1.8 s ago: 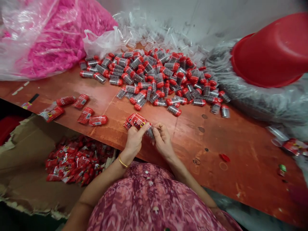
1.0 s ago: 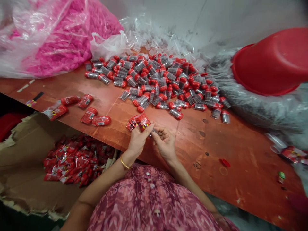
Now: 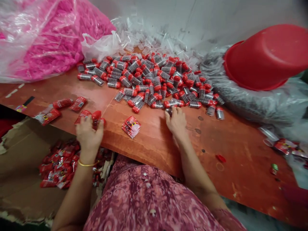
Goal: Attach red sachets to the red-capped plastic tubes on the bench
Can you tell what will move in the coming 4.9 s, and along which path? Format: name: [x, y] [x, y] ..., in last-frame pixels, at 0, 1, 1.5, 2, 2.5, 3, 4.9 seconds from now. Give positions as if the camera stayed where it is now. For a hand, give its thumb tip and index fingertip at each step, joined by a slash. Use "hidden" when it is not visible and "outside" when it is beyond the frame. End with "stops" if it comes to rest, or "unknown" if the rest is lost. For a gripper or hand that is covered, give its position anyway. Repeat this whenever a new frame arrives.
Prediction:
red-capped plastic tube: [96, 117] [81, 121] stops
red printed sachet: [96, 117] [81, 121] stops
red-capped plastic tube: [170, 112] [163, 122] [163, 122] [162, 121] [159, 137] [156, 135] [147, 128]
red printed sachet: hidden [138, 122] [141, 124] [142, 123] [145, 126] [144, 124] [141, 117]
left hand: [106, 123]/[101, 121] [137, 123]/[138, 122] [145, 126]/[144, 128] [142, 121]/[140, 123] [146, 124]/[145, 127] [152, 128]/[147, 126] [147, 123]/[149, 124]
right hand: [164, 113]/[166, 109] [140, 124]/[140, 125] [147, 124]/[146, 133] [159, 124]/[164, 119] [160, 142]/[157, 141] [155, 137]/[151, 136] [147, 134]/[144, 133]

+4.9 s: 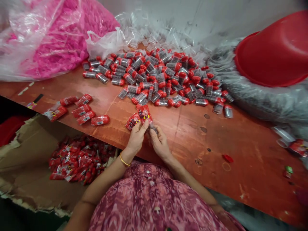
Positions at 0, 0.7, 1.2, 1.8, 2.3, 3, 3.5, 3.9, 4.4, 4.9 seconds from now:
red-capped plastic tube: [151, 125] [151, 127] [151, 129] [156, 128] [157, 130] [157, 128] [157, 128] [158, 126] [157, 126] [159, 129]
red printed sachet: [144, 114] [144, 117] [143, 121] [156, 126] [157, 128] [157, 126] [157, 127] [159, 124] [157, 124] [156, 117]
left hand: [150, 120]/[153, 121] [148, 125]/[152, 126] [155, 126]/[156, 123] [157, 131]/[158, 125] [159, 132]/[159, 127] [157, 131]/[158, 128] [156, 132]/[157, 128] [155, 133]/[155, 122] [154, 130]/[155, 127] [160, 128]/[160, 127]
right hand: [150, 131]/[147, 130] [151, 130]/[148, 129] [149, 134]/[146, 130] [161, 131]/[157, 128] [162, 130]/[159, 131] [161, 130]/[157, 127] [158, 133]/[155, 130] [156, 131]/[156, 129] [158, 131]/[155, 130] [165, 130]/[158, 128]

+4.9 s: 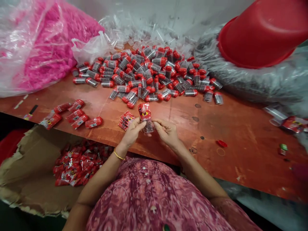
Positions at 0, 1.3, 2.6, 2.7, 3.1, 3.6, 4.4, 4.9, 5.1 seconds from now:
red-capped plastic tube: [148, 123] [145, 120] [150, 125] [152, 122] [157, 125] [154, 126] hidden hidden hidden
red printed sachet: [145, 112] [147, 113] [152, 117] [154, 116] [157, 124] [154, 126] hidden hidden hidden
right hand: [154, 124]/[148, 123] [153, 126]/[149, 124] [157, 121]/[153, 126] [154, 122]/[150, 125] [154, 128]/[152, 125] [152, 128]/[152, 128] [154, 120]/[149, 111] [138, 120]/[137, 118] [134, 118]/[134, 116]

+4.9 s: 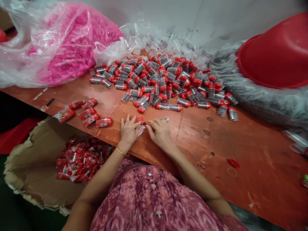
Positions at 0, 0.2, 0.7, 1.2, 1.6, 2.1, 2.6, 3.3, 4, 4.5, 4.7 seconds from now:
red-capped plastic tube: [164, 121] [164, 121] [164, 121] [164, 121] [162, 123] [166, 130] [160, 133] [160, 137] [162, 139] [157, 134] [153, 131]
red printed sachet: [141, 122] [142, 120] [148, 124] [146, 125] [146, 123] [149, 125] [148, 128] [148, 127] [149, 130] [145, 126] [144, 120]
left hand: [140, 125]/[142, 122] [139, 122]/[141, 118] [144, 122]/[147, 127] [149, 124]/[146, 126] [147, 119]/[144, 122] [149, 121]/[147, 124] [149, 121]/[147, 127] [146, 121]/[148, 128] [150, 124]/[149, 130] [153, 126]/[149, 126] [152, 122]/[149, 125]
right hand: [148, 125]/[147, 123] [144, 123]/[145, 121] [152, 120]/[153, 128] [152, 124]/[149, 131] [165, 125]/[162, 118] [171, 134]/[162, 131] [165, 140]/[161, 128] [165, 143]/[161, 131] [167, 147]/[163, 135] [160, 141]/[157, 130] [155, 138]/[153, 126]

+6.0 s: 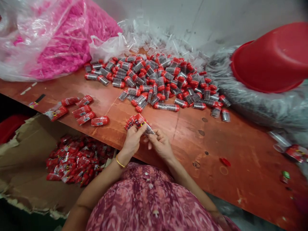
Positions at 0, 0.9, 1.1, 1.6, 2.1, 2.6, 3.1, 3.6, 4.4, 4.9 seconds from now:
red-capped plastic tube: [160, 106] [156, 120] [157, 126] [162, 126] [161, 125] [160, 125] [159, 124] [158, 137] [155, 132] [152, 130]
red printed sachet: hidden hidden hidden [144, 119] [152, 110] [149, 118] [144, 122] [148, 124] [147, 121] [145, 122]
left hand: [149, 125]/[149, 125] [93, 139]/[93, 133] [139, 124]/[139, 120] [138, 121]/[140, 116] [141, 121]/[141, 121] [150, 120]/[144, 129] [144, 118]/[140, 123] [147, 120]/[144, 126] [152, 126]/[149, 130] [152, 126]/[149, 129]
right hand: [149, 133]/[150, 135] [160, 122]/[157, 116] [159, 131]/[159, 123] [141, 119]/[143, 121] [152, 115]/[150, 122] [150, 121]/[151, 130] [160, 129]/[162, 122] [164, 134]/[157, 139] [161, 132]/[155, 135] [157, 128]/[154, 133]

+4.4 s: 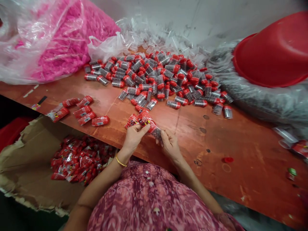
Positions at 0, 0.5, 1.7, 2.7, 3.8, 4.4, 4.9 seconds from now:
red-capped plastic tube: [155, 131] [152, 128] [71, 148] hidden hidden hidden hidden
red printed sachet: [147, 120] [144, 120] [72, 147] hidden hidden hidden hidden
red-capped plastic tube: [174, 105] [174, 105] [169, 107] hidden [161, 125] [155, 136] [153, 132]
red printed sachet: hidden hidden [142, 112] [151, 113] [141, 123] [145, 126] [143, 122]
left hand: [151, 125]/[149, 129] [151, 124]/[149, 128] [84, 152]/[74, 158] [150, 114]/[146, 120] [141, 119]/[138, 124] [145, 120]/[143, 125] [148, 122]/[144, 123]
right hand: [161, 131]/[154, 134] [156, 126]/[154, 131] [167, 106]/[167, 105] [150, 118]/[147, 122] [161, 128]/[162, 125] [154, 141]/[154, 127] [152, 136]/[152, 126]

